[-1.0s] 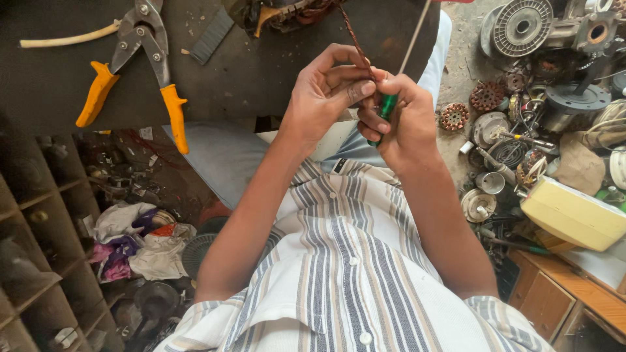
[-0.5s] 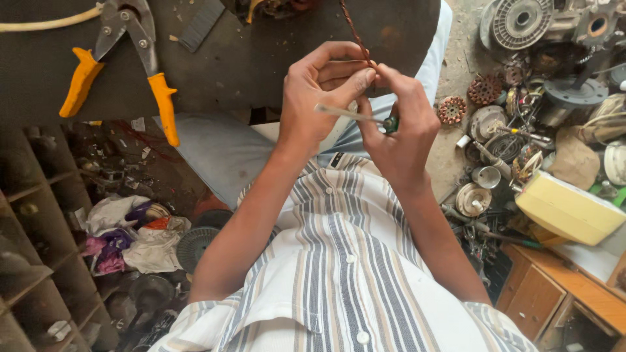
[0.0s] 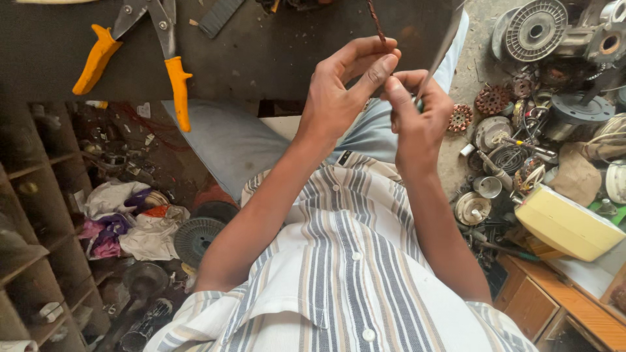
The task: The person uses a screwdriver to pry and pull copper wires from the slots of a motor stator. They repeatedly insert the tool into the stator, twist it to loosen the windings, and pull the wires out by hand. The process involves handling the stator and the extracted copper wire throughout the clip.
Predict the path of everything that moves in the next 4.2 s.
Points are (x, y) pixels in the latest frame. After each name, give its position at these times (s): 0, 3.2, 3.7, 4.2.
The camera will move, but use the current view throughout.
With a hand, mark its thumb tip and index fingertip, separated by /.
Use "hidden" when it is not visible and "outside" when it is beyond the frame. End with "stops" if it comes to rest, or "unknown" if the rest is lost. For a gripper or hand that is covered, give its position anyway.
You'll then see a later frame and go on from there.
green-handled screwdriver: (426, 82) outside outside outside
twisted copper wire strand: (379, 27) (333, 43) stops
left hand: (392, 62)/(392, 46) outside/(268, 5) (289, 9)/(282, 14) (321, 67)/(313, 63)
right hand: (393, 81)/(390, 84) outside outside outside

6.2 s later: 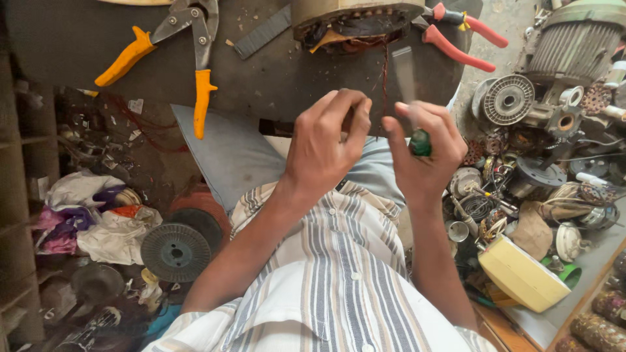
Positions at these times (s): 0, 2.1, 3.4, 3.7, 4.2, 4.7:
twisted copper wire strand: (384, 78) (384, 78) (400, 85) (404, 89) (396, 86) (394, 83)
left hand: (367, 107)/(362, 102) (372, 104)/(370, 102) (402, 138)/(401, 136) (387, 112)/(391, 94) (393, 113)/(388, 105) (381, 134)/(381, 111)

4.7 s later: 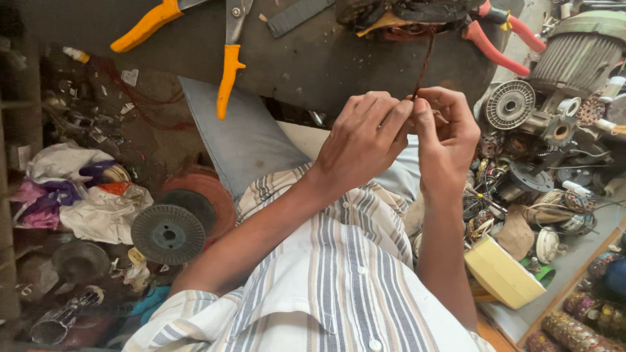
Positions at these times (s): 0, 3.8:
right hand: (418, 102)/(422, 94) (393, 104)/(407, 96)

